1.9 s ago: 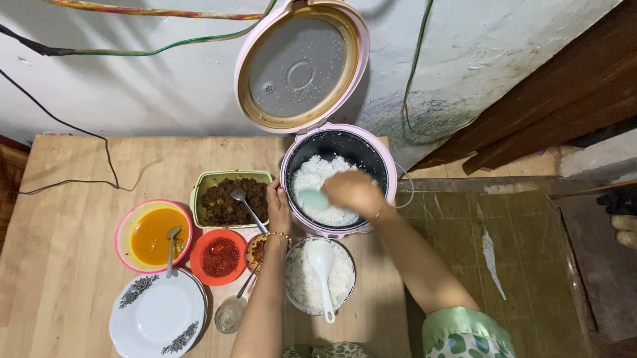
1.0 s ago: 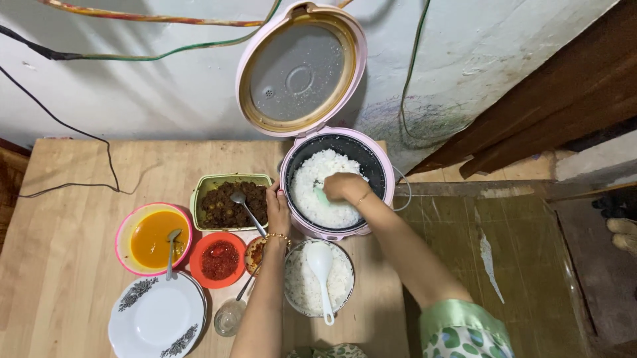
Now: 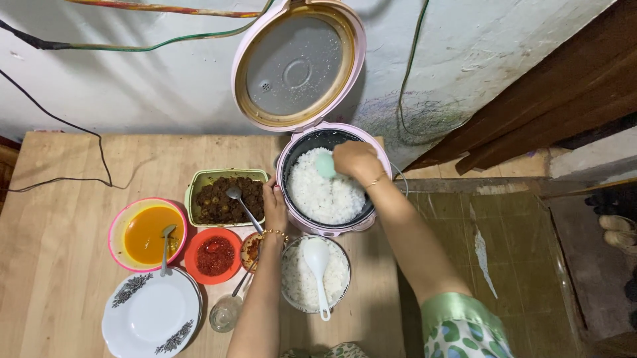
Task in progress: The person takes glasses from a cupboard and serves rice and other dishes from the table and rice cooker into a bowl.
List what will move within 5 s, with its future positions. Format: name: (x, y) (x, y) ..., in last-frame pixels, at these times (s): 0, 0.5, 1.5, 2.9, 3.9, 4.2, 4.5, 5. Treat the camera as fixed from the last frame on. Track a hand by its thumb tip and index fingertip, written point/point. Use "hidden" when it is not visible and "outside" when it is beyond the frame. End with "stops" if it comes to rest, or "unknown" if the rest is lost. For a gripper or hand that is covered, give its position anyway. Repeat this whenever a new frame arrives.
mint green rice paddle: (332, 166) (336, 194) (339, 154) (359, 165) (321, 201) (337, 179) (351, 215) (334, 182)
right hand: (342, 161)/(344, 162) (349, 188)/(348, 186) (345, 153)/(350, 159) (366, 166)/(368, 165) (332, 193)/(331, 190) (346, 178)/(345, 179) (358, 210)/(363, 208) (342, 184)/(340, 185)

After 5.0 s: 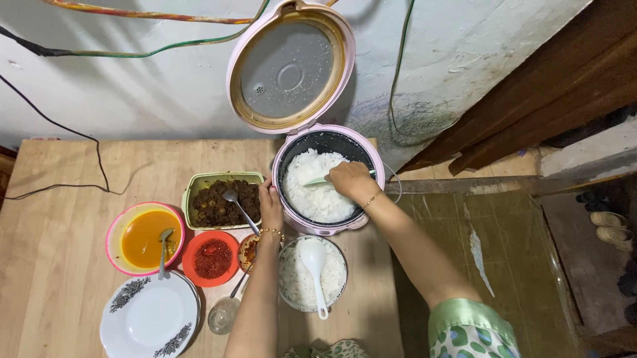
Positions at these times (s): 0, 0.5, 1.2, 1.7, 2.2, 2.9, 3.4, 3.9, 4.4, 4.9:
mint green rice paddle: (323, 180) (329, 188) (318, 198) (327, 183) (330, 167) (346, 186) (353, 184) (340, 189) (336, 177) (340, 160)
right hand: (332, 181)/(329, 182) (338, 193)/(337, 193) (329, 199)/(329, 199) (338, 192)/(338, 193) (339, 169)/(339, 172) (357, 191)/(356, 191) (359, 187)/(358, 187) (346, 190)/(348, 191) (345, 179)/(345, 179) (350, 164)/(352, 165)

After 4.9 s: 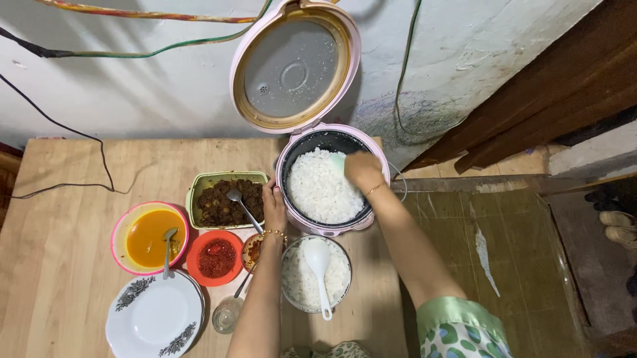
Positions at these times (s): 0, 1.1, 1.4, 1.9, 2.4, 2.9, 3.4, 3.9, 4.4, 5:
mint green rice paddle: (342, 162) (309, 173) (303, 187) (300, 179) (325, 158) (332, 184) (327, 176) (325, 159) (346, 156) (352, 162)
right hand: (353, 166)/(354, 167) (318, 176)/(321, 181) (312, 188)/(313, 187) (312, 187)/(311, 185) (336, 162)/(337, 161) (344, 185)/(345, 182) (337, 182)/(338, 180) (334, 164)/(335, 164) (355, 156)/(357, 154) (357, 158)/(358, 158)

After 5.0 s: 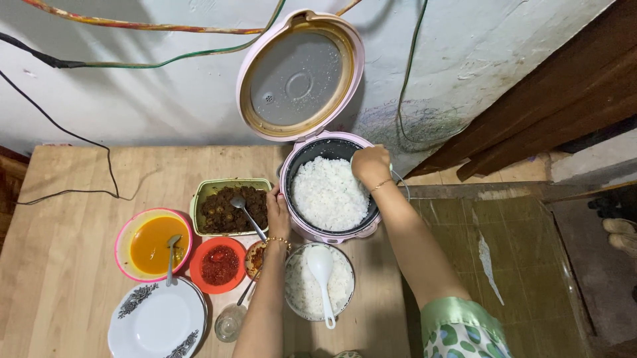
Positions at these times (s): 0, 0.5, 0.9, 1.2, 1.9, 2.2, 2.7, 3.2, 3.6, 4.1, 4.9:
mint green rice paddle: (356, 167) (354, 165) (342, 173) (353, 167) (350, 177) (354, 173) (355, 178) (343, 200) (342, 183) (364, 196) (407, 173)
pink rice cooker lid: (300, 77) (300, 77) (300, 77) (300, 77) (300, 77) (300, 77) (300, 77) (300, 77) (300, 77) (301, 80) (337, 152)
left hand: (280, 194)/(280, 185) (280, 195)/(280, 185) (280, 194)/(281, 186) (281, 195)/(281, 186) (280, 196)/(281, 186) (279, 197)/(279, 188) (277, 197)/(278, 188) (275, 197)/(274, 187) (240, 169)/(234, 156) (241, 104)/(219, 84) (294, 188)/(287, 170)
right hand: (362, 164)/(362, 164) (362, 164)/(364, 162) (350, 171)/(352, 172) (359, 164)/(363, 165) (359, 178)/(361, 179) (365, 176)/(365, 174) (365, 177)/(367, 177) (355, 199)/(354, 199) (358, 197)/(347, 185) (383, 213)/(372, 195) (412, 188)/(411, 174)

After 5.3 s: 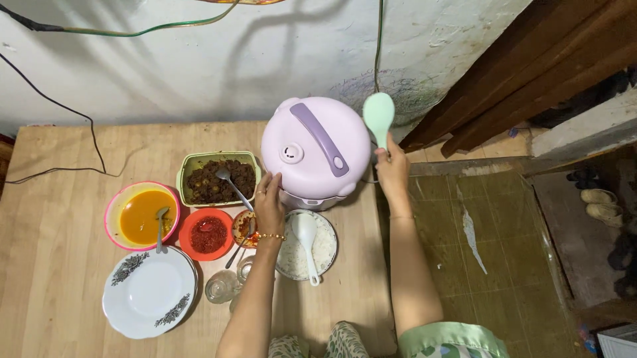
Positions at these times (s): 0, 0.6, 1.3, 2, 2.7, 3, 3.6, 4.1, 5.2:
mint green rice paddle: (381, 129) (332, 130) (323, 142) stops
pink rice cooker lid: (316, 147) (314, 144) (303, 150) stops
white rice paddle: (308, 246) (308, 246) (302, 233) (296, 225) (294, 241) (286, 239) (292, 232) (292, 237) (278, 252)
left hand: (277, 187)/(276, 170) (308, 175)/(285, 154) (274, 255)/(266, 233) (270, 262)/(252, 247) (264, 268)/(253, 254) stops
right hand: (379, 148)/(384, 127) (340, 146)/(342, 132) (309, 242)/(307, 230) (306, 238)/(309, 219) (307, 244)/(310, 239) (300, 243)/(302, 234) (307, 246)/(309, 227) (303, 244)/(305, 231) (291, 257)/(294, 242)

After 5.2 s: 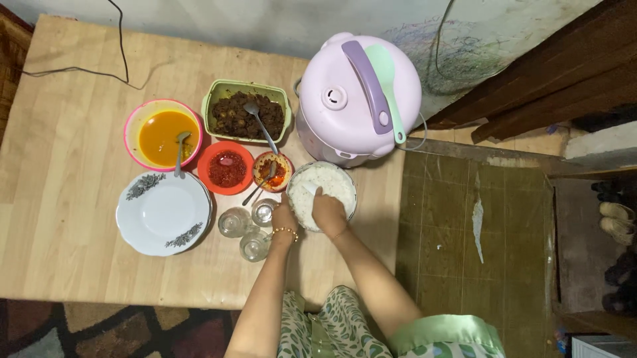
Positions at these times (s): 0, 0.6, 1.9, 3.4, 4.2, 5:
white rice paddle: (317, 194) (314, 197) (319, 195) (345, 213) (333, 194) (321, 197)
left hand: (288, 210)/(282, 193) (287, 204)/(283, 199) (290, 211)/(289, 207) stops
right hand: (321, 202)/(324, 187) (317, 207)/(322, 194) (317, 202)/(324, 198) (344, 215)/(347, 216) (335, 200)/(337, 196) (322, 205)/(326, 197)

